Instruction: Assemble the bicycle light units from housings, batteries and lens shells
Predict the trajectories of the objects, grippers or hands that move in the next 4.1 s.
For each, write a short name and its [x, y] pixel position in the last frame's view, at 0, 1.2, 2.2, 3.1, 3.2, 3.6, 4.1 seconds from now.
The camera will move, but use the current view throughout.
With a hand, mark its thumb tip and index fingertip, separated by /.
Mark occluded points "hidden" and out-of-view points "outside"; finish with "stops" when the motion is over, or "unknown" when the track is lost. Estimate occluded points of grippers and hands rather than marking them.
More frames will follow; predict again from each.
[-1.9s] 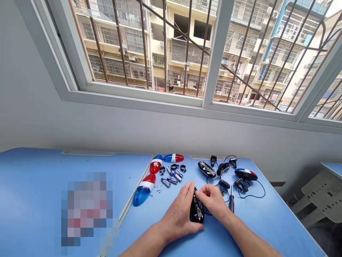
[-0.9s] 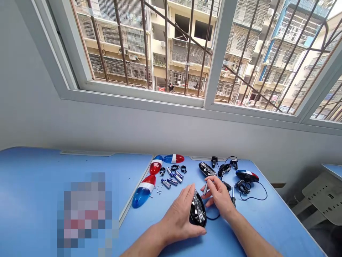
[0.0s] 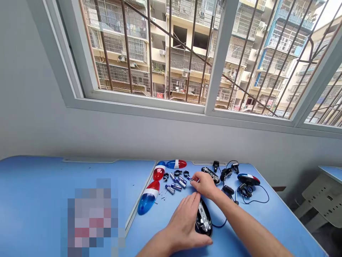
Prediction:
left hand: [208, 244]/[206, 195] [209, 242]/[204, 189] [202, 239]/[199, 186] [199, 234]/[201, 187] stops
right hand: [193, 183]/[192, 182] [197, 180]/[198, 184] [206, 202]/[202, 202] [206, 201]/[203, 199] [206, 201]/[203, 199] [206, 201]/[202, 196] [206, 201]/[202, 195]

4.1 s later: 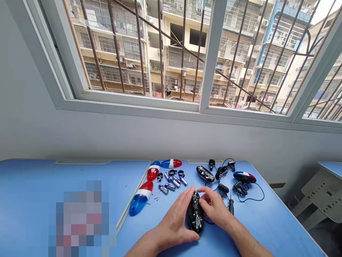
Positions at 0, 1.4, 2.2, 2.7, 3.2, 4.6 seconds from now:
open black light housing: [196, 213] [196, 211] [193, 203] [193, 203] [194, 208] [197, 216]
left hand: [193, 236]/[195, 186] [192, 234]/[196, 187] [190, 221]/[186, 180] [190, 221]/[185, 180] [193, 227]/[189, 181] [197, 244]/[197, 190]
right hand: [200, 201]/[196, 194] [201, 198]/[196, 194] [203, 199]/[199, 194] [209, 216]/[207, 218] [210, 203]/[207, 205] [210, 191]/[206, 193]

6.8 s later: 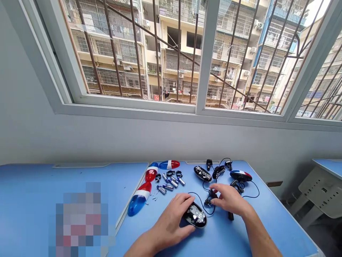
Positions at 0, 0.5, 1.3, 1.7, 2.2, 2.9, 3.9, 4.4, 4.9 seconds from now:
open black light housing: [194, 215] [194, 215] [198, 191] [198, 182] [200, 181] [201, 182] [198, 180] stops
black wired switch button: [212, 196] [211, 197] [221, 182] [220, 180] [220, 182] [219, 181] hidden hidden [218, 182]
left hand: [188, 230]/[198, 202] [186, 226]/[197, 201] [191, 199]/[200, 194] [190, 186]/[198, 184] [193, 184]/[200, 183] [195, 189]/[204, 174] [199, 212]/[199, 188] [198, 212]/[200, 193] [197, 215]/[204, 211]
right hand: [213, 201]/[209, 190] [217, 201]/[210, 192] [222, 187]/[219, 181] [223, 184]/[220, 178] [222, 183]/[221, 181] [222, 182]/[220, 178] [207, 186]/[203, 184] [208, 186]/[204, 178] [240, 173]/[236, 160]

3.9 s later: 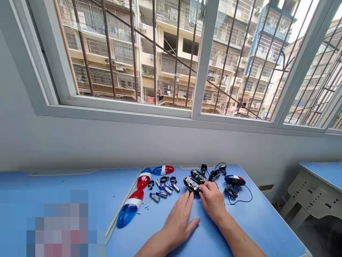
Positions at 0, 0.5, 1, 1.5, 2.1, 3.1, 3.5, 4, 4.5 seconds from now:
black bicycle light with red, white and blue lens: [235, 181] [235, 181] [233, 180] [236, 177] [240, 174] [201, 220] [198, 220] [196, 218] [193, 218]
black wired switch button: [231, 192] [231, 192] [231, 192] [231, 192] [231, 192] [231, 192] [231, 192] [229, 194] [215, 199]
left hand: [194, 219]/[194, 194] [192, 220]/[195, 199] [192, 223]/[199, 218] [192, 225]/[199, 223] [191, 221]/[199, 206] [195, 236]/[206, 212] [193, 237]/[201, 213] [192, 232]/[200, 211] [189, 231]/[197, 217]
right hand: [202, 191]/[199, 189] [204, 192]/[200, 183] [235, 178]/[231, 165] unknown

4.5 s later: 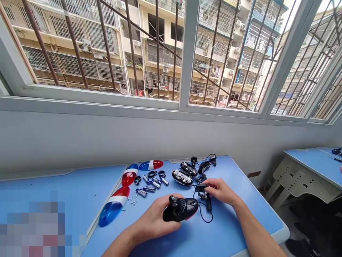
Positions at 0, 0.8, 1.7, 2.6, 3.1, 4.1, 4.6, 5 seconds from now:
black-handled screwdriver: [208, 201] [208, 197] [208, 198] [206, 199] [211, 199] [216, 174] [187, 170] [189, 167]
left hand: [175, 223]/[185, 209] [174, 218]/[182, 202] [179, 200]/[183, 201] [177, 203]/[184, 195] [180, 201]/[180, 200] [180, 214]/[185, 201] unknown
right hand: [206, 188]/[201, 188] [214, 180]/[213, 183] [213, 188]/[210, 190] [221, 202]/[211, 200] [220, 204]/[213, 201] [221, 167]/[225, 163] [200, 160]/[204, 153] [204, 163]/[208, 158]

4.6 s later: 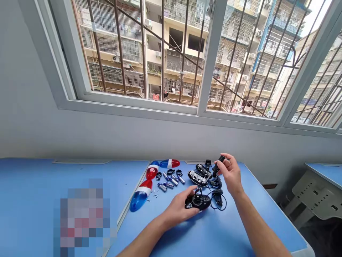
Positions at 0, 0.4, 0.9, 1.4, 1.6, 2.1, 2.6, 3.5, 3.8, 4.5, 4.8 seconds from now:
black-handled screwdriver: [216, 166] [219, 169] [219, 172] [214, 173] [213, 174] [209, 179] [208, 181] [206, 179] stops
right hand: [218, 162]/[221, 156] [222, 165]/[224, 161] [221, 168]/[224, 161] [216, 171]/[218, 164] [213, 173]/[216, 165] [209, 181]/[211, 170] [208, 182]/[209, 172] [205, 183]/[208, 167] [205, 179]/[208, 167] stops

